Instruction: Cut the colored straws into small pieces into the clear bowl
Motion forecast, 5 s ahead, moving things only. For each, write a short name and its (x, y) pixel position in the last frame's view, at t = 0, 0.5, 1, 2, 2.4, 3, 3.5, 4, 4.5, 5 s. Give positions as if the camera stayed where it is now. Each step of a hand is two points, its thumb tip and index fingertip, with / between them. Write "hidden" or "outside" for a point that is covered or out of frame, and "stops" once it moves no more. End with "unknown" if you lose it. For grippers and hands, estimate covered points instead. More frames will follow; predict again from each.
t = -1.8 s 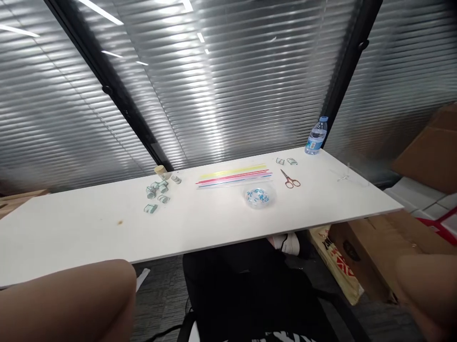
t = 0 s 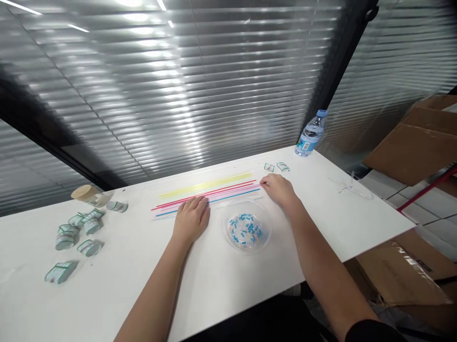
clear plastic bowl: (245, 228) (245, 228) (245, 228) (216, 188) (222, 192) (228, 193) stops
copper-handled scissors: (284, 197) (284, 197) (284, 197) (284, 197) (284, 197) (284, 197) (284, 197) (282, 194) (283, 193) (276, 188)
pale translucent straw: hidden hidden hidden (199, 111) (195, 159) (193, 197) (187, 202) (183, 208) stops
left hand: (208, 208)/(209, 199) (208, 208)/(209, 201) (206, 207)/(207, 193) (212, 215)/(218, 210) (216, 216)/(223, 206) (215, 214)/(221, 202) (207, 209)/(205, 195) (205, 208)/(208, 200) stops
right hand: (265, 183)/(261, 186) (262, 187)/(258, 190) (262, 182)/(258, 185) (270, 168)/(267, 169) (254, 178)/(252, 179) (249, 184)/(246, 185) (245, 191)/(242, 191) (283, 200)/(288, 200) (286, 199)/(291, 197) (281, 191)/(286, 193)

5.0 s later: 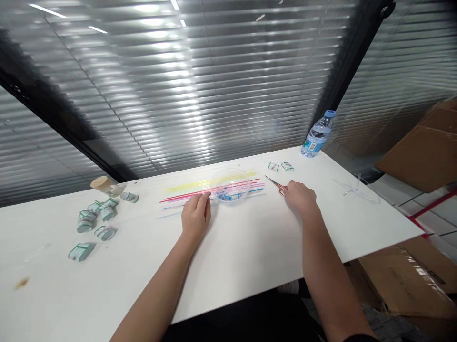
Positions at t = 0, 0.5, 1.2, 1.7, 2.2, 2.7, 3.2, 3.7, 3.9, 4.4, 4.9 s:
copper-handled scissors: (279, 187) (278, 186) (273, 170) (255, 179) (227, 204) stops
left hand: (207, 201)/(210, 194) (205, 200)/(209, 193) (204, 199)/(208, 192) (202, 198)/(204, 192) (197, 197)/(198, 199) (196, 196)/(196, 198) (198, 198)/(199, 199) stops
right hand: (284, 190)/(289, 192) (281, 189)/(287, 193) (276, 176)/(277, 178) (252, 183)/(256, 194) (232, 207)/(223, 222) (228, 205)/(229, 219) (226, 207)/(234, 221) stops

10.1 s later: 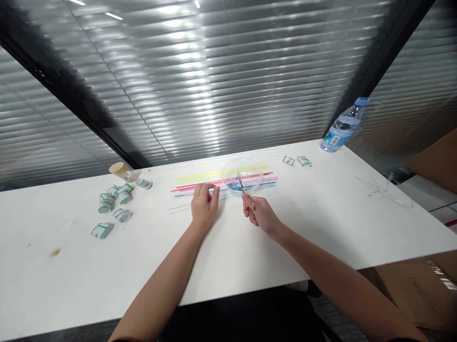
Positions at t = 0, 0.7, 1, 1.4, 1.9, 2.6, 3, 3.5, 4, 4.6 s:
right hand: (240, 194)/(247, 211) (237, 199)/(245, 215) (238, 197)/(246, 214) (240, 195)/(243, 214) (244, 192)/(244, 211) (235, 201)/(243, 219) (235, 203)/(247, 218) (236, 203)/(247, 218) (235, 202)/(249, 218) (237, 199)/(249, 216)

